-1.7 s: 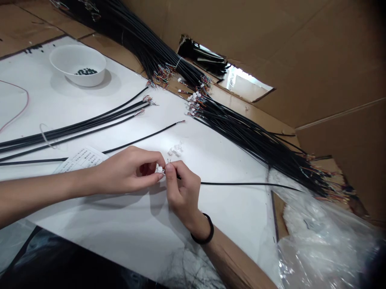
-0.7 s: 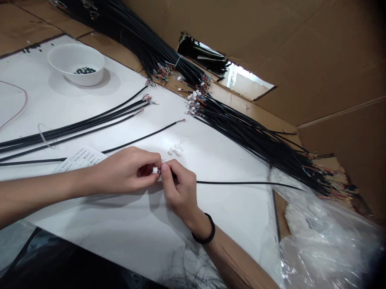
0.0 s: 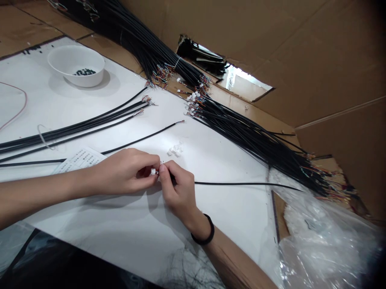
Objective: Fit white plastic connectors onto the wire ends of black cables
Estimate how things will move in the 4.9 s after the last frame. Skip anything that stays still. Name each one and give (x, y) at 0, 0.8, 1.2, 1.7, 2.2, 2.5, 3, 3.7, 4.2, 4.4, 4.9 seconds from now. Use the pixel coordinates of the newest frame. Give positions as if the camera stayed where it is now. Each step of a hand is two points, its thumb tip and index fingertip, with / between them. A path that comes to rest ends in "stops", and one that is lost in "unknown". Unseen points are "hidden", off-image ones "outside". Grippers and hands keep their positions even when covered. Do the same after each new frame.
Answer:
small white plastic connector: (153, 171) (151, 174) (150, 174) (150, 174) (149, 175) (148, 175) stops
left hand: (156, 174)/(150, 179) (154, 177)/(147, 182) (155, 176)/(147, 182) (154, 177)/(146, 183) (153, 178)/(144, 183) stops
right hand: (162, 167)/(160, 180) (160, 168)/(161, 183) (161, 168)/(161, 183) (160, 169)/(161, 183) (159, 170)/(160, 183) (158, 171)/(159, 183) stops

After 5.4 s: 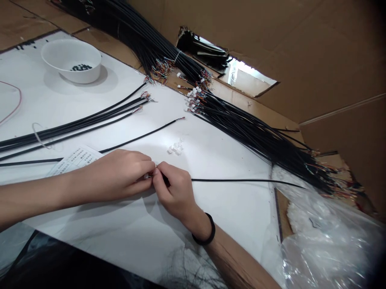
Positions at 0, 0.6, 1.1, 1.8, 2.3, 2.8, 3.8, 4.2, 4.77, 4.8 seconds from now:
black cable: (229, 181) (230, 180) (230, 180) (226, 180) (235, 181) (245, 183) stops
small white plastic connector: (146, 177) (147, 177) (147, 177) (150, 172) (151, 167) (157, 169) (159, 162) (159, 157) stops
left hand: (153, 177)/(142, 182) (154, 177)/(143, 183) (154, 177)/(143, 183) (152, 175)/(138, 181) (159, 171)/(154, 177) (165, 178)/(160, 179) (166, 166)/(165, 175) (164, 163)/(167, 164) (161, 167)/(165, 160) (161, 167)/(165, 159)
right hand: (157, 171)/(159, 184) (158, 171)/(160, 185) (157, 172)/(162, 185) (155, 172)/(160, 186) (163, 165)/(160, 176) (169, 165)/(165, 176) (178, 164)/(167, 170) (176, 164)/(163, 172) (175, 162)/(164, 168) (175, 162)/(164, 168)

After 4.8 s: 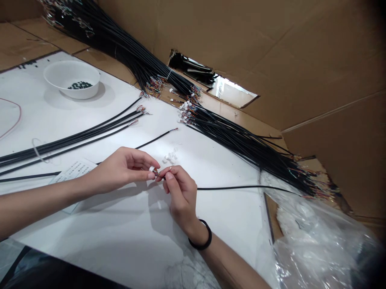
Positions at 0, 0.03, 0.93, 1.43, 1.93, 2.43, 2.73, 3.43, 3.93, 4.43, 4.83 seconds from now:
small white plastic connector: (151, 169) (152, 169) (151, 169) (151, 169) (152, 169) (152, 169) (153, 168) (154, 168) (153, 174) (150, 175) (149, 179)
left hand: (156, 176)/(160, 170) (156, 176)/(160, 169) (155, 178)/(159, 171) (154, 178)/(158, 172) (154, 175)/(158, 171) (156, 174)/(158, 170) (155, 175)/(157, 170) (157, 171)/(155, 175) (156, 171)/(155, 179) (158, 169)/(150, 181) (156, 176)/(153, 184)
right hand: (169, 172)/(159, 178) (169, 171)/(159, 177) (167, 171)/(160, 176) (166, 172)/(157, 175) (164, 173)/(156, 173) (165, 171)/(163, 167) (163, 172)/(161, 166) (157, 174)/(155, 173) (164, 170)/(160, 172) (162, 177)/(160, 185) (163, 178)/(158, 185)

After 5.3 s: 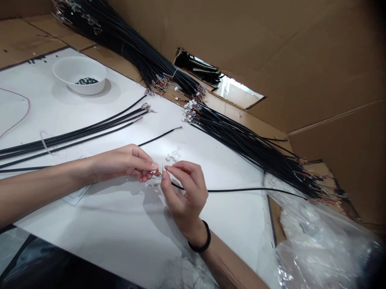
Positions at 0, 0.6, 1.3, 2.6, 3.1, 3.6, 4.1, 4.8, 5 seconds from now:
small white plastic connector: (153, 171) (154, 167) (155, 170) (154, 177) (157, 178) (158, 169) stops
left hand: (160, 168)/(156, 178) (162, 163)/(154, 176) (161, 165)/(148, 180) (161, 175)/(151, 184) (161, 174)/(152, 183) (159, 169)/(157, 176) (155, 170)/(145, 180) (155, 172)/(147, 179) (154, 173)/(147, 179)
right hand: (167, 171)/(166, 168) (169, 172)/(165, 166) (172, 174)/(164, 170) (167, 174)/(160, 177) (166, 174)/(161, 178) (169, 171)/(163, 170) (162, 176)/(163, 165) (159, 178)/(159, 164) (158, 183)/(158, 164)

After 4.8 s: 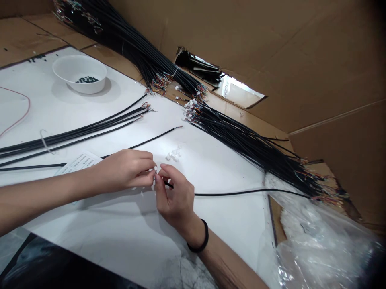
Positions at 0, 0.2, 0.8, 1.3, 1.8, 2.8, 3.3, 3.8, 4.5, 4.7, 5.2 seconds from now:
black cable: (232, 193) (231, 194) (231, 194) (231, 196) (230, 196) (230, 197) (233, 195) (233, 190) (225, 186) stops
left hand: (155, 171)/(147, 178) (154, 172)/(147, 178) (153, 172)/(148, 180) (154, 170)/(147, 178) (155, 171)/(150, 176) (156, 171)/(152, 176) (158, 165)/(152, 178) (155, 170)/(163, 171) (154, 167)/(162, 167) (155, 164)/(163, 165) (156, 164)/(163, 164)
right hand: (159, 177)/(159, 163) (159, 182)/(158, 163) (159, 183)/(156, 164) (161, 179)/(160, 163) (161, 177)/(158, 163) (160, 178)/(156, 167) (163, 175)/(163, 161) (162, 176)/(162, 163) (163, 175)/(164, 162) (164, 172)/(164, 161) (166, 168)/(164, 165)

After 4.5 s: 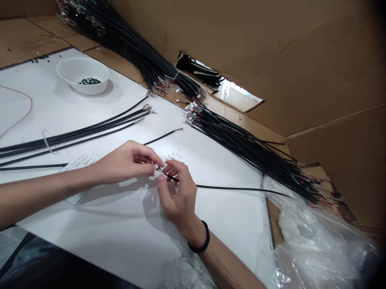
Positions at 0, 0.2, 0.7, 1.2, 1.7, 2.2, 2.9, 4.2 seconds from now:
black cable: (224, 188) (226, 186) (226, 186) (240, 182) (249, 185) (245, 184) (242, 187) (243, 188)
left hand: (155, 169)/(162, 169) (156, 165)/(164, 167) (157, 166)/(164, 166) (160, 167)/(165, 165) (166, 168)/(164, 161) stops
right hand: (164, 176)/(165, 163) (165, 174)/(164, 162) (167, 170)/(164, 167) (168, 169)/(163, 167) (170, 169)/(166, 169) (167, 171)/(166, 178) (168, 168)/(171, 166) (168, 170)/(168, 169)

